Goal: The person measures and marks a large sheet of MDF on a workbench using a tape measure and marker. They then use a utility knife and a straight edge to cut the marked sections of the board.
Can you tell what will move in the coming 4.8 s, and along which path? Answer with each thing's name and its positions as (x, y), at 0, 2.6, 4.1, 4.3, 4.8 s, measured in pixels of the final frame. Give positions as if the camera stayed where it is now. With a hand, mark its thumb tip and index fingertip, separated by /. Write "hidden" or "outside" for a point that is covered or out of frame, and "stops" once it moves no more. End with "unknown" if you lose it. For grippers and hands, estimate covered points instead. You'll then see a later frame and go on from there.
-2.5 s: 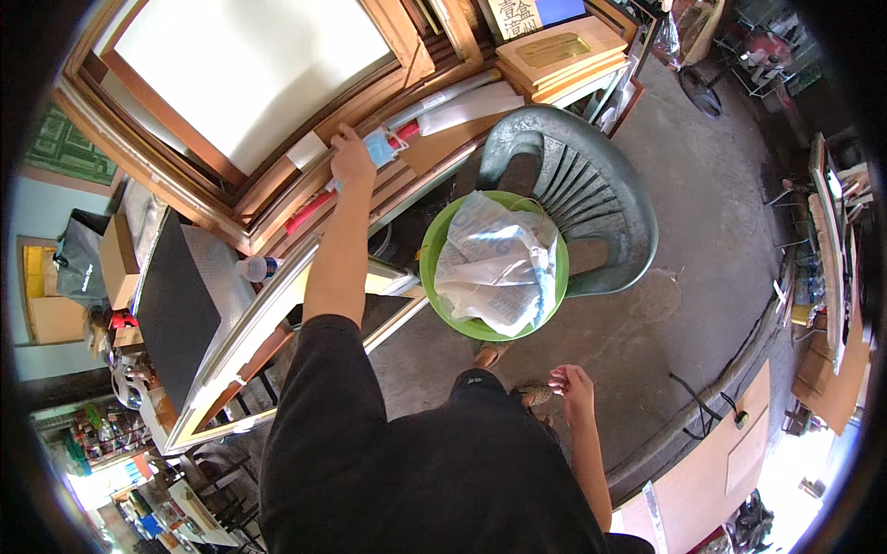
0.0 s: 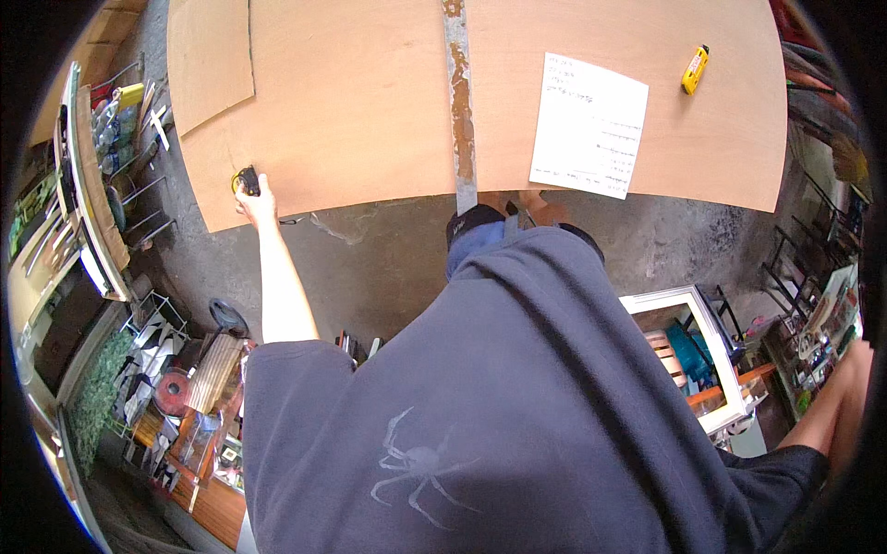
yellow and black tape measure: (247, 181) (267, 179) (544, 98) (540, 42) (534, 37)
yellow utility knife: (694, 69) (694, 69) (699, 60) (667, 25) (652, 19)
marker pen with black tip: hidden hidden (680, 71) (655, 38) (722, 74)
left hand: (263, 175)/(240, 186) (279, 169)/(265, 171) (546, 104)/(511, 92) (539, 55)/(503, 28) (536, 47)/(493, 22)

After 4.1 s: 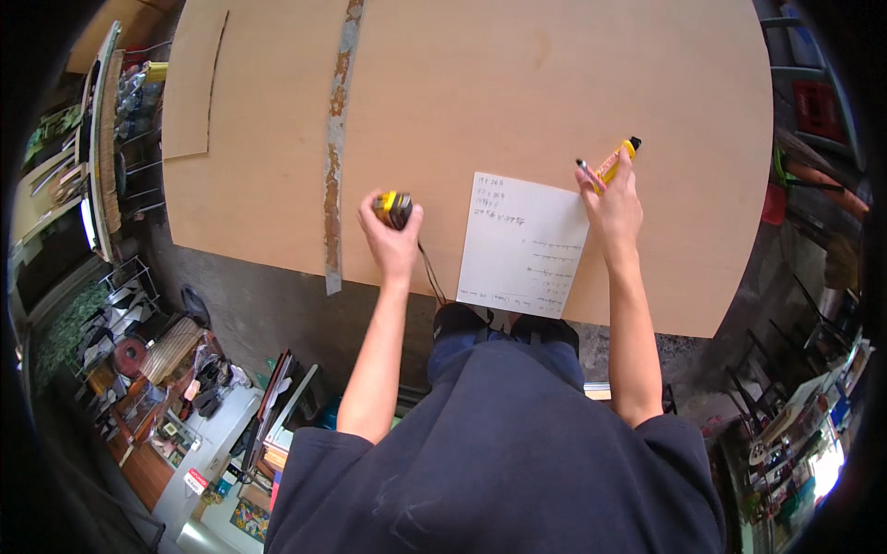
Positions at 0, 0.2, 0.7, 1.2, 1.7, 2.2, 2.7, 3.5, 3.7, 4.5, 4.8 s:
yellow and black tape measure: (394, 209) (398, 149) (399, 142) (398, 140) (399, 140) (403, 136) (393, 212) stops
yellow utility knife: (618, 159) (584, 114) (555, 110) stops
marker pen with black tip: (590, 173) (567, 131) (661, 175) (659, 175) (659, 179) (641, 163) (464, 183) (472, 158) (472, 158) (472, 158) hidden
left hand: (416, 208)/(382, 193) (419, 154)/(381, 128) (423, 144)/(377, 120) (420, 148)/(375, 123) (422, 149)/(378, 125) (427, 143)/(382, 119) (407, 304)/(362, 283) (284, 340)/(289, 335) (265, 340)/(269, 333) (251, 338)/(257, 338) (197, 306)/(201, 306)
right hand: (586, 175)/(623, 149) (565, 138)/(598, 104) (654, 178)/(665, 166) (652, 186)/(664, 170) (652, 186)/(663, 168) (627, 173)/(633, 160) (467, 204)/(470, 179) (292, 249)/(289, 234) (252, 265)/(249, 255) (180, 207)/(177, 202) (198, 205)/(201, 200)

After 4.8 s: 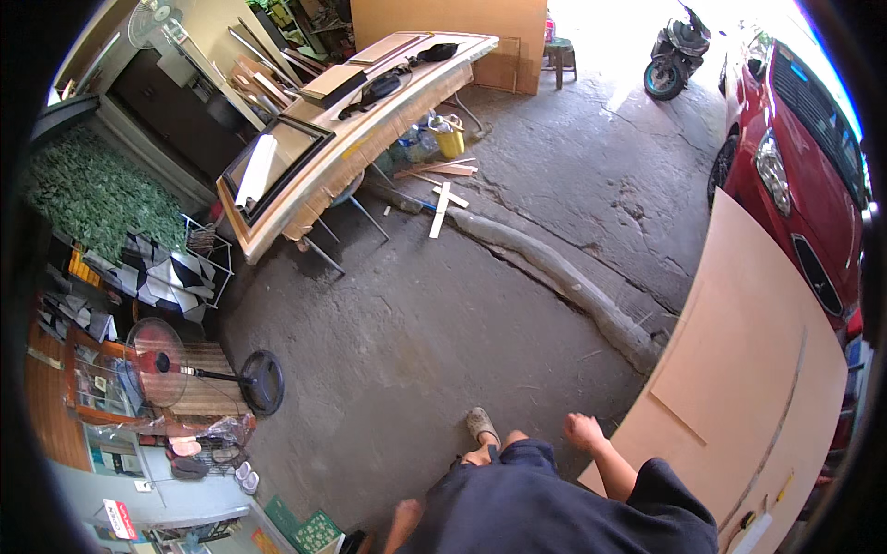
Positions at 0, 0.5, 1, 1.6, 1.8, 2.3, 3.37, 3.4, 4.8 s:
large plywood sheet: (457, 25) (457, 25) (457, 25) (457, 25) (457, 25) (457, 25) (481, 22) (481, 22) (481, 31)
left hand: (412, 496)/(414, 498) (413, 314)/(412, 317) (473, 259)/(471, 270) (516, 91)/(517, 94) (529, 85)/(530, 88) (523, 49)/(523, 52) outside outside outside
right hand: (565, 428)/(569, 424) (564, 396)/(568, 402) (600, 169)/(598, 170) (603, 175)/(604, 178) (606, 130)/(608, 133) (572, 27)/(572, 28) outside outside outside

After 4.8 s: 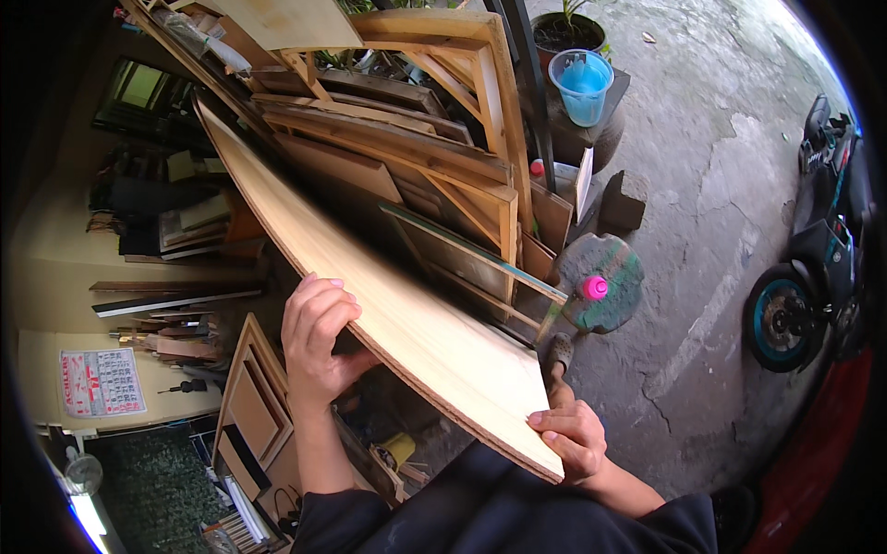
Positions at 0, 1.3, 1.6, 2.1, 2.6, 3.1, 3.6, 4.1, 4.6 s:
large plywood sheet: (402, 319) (327, 312) (320, 313) (448, 243) (374, 101) stops
left hand: (400, 352)/(354, 305) (344, 281)/(319, 260) (346, 222)/(332, 200) (490, 175)/(488, 115) (457, 335)/(448, 296) (335, 383)/(334, 378) (286, 346)/(275, 347) (293, 337)/(277, 344) (295, 336)/(287, 349)
right hand: (533, 442)/(546, 435) (642, 353)/(638, 351) (627, 356)/(622, 357) (603, 374)/(599, 377) (598, 393)/(596, 398) (505, 339)/(510, 341) (415, 300)/(423, 302) (292, 215)/(297, 215) (324, 216)/(328, 217)

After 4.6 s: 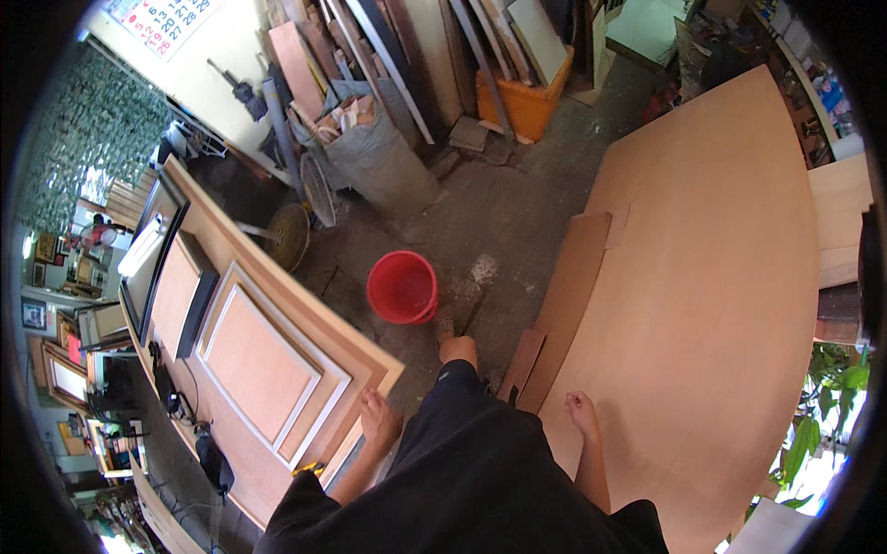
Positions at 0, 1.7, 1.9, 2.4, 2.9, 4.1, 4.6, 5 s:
small plywood panel: hidden (609, 35) (609, 35) (610, 32) (625, 42) (640, 81) (634, 86) (627, 111)
left hand: (401, 410)/(377, 389) (624, 40)/(617, 43) (626, 35)/(617, 33) (606, 39)/(595, 33) (633, 52)/(629, 55) (635, 79)/(628, 82) (638, 67)/(653, 83) (649, 108)/(652, 115)
right hand: (570, 394)/(568, 395) outside outside outside outside (624, 82)/(633, 86) (629, 78)/(629, 80) (633, 103)/(637, 105)

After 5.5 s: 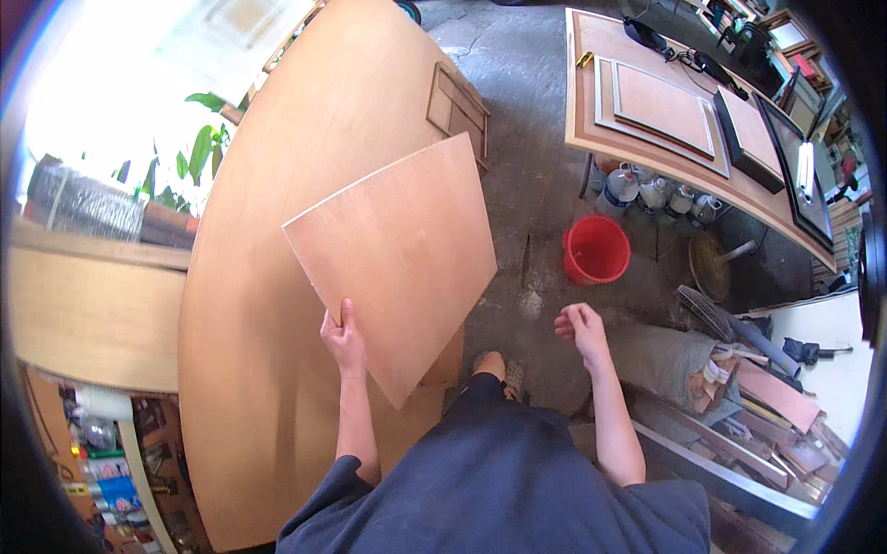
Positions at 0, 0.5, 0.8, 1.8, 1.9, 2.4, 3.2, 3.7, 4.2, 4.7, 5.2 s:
small plywood panel: (402, 263) (476, 96) (500, 50) outside outside outside outside outside (717, 13) (740, 23) (725, 4)
left hand: (348, 299)/(350, 294) (434, 138)/(430, 134) (480, 80)/(483, 66) outside outside outside outside outside outside (723, 7)/(717, 6) outside
right hand: (572, 302)/(563, 308) (531, 66)/(511, 89) (539, 23)/(530, 40) outside outside outside outside (709, 14)/(712, 21) (737, 37)/(740, 43) (760, 49)/(764, 55) (753, 26)/(754, 29)

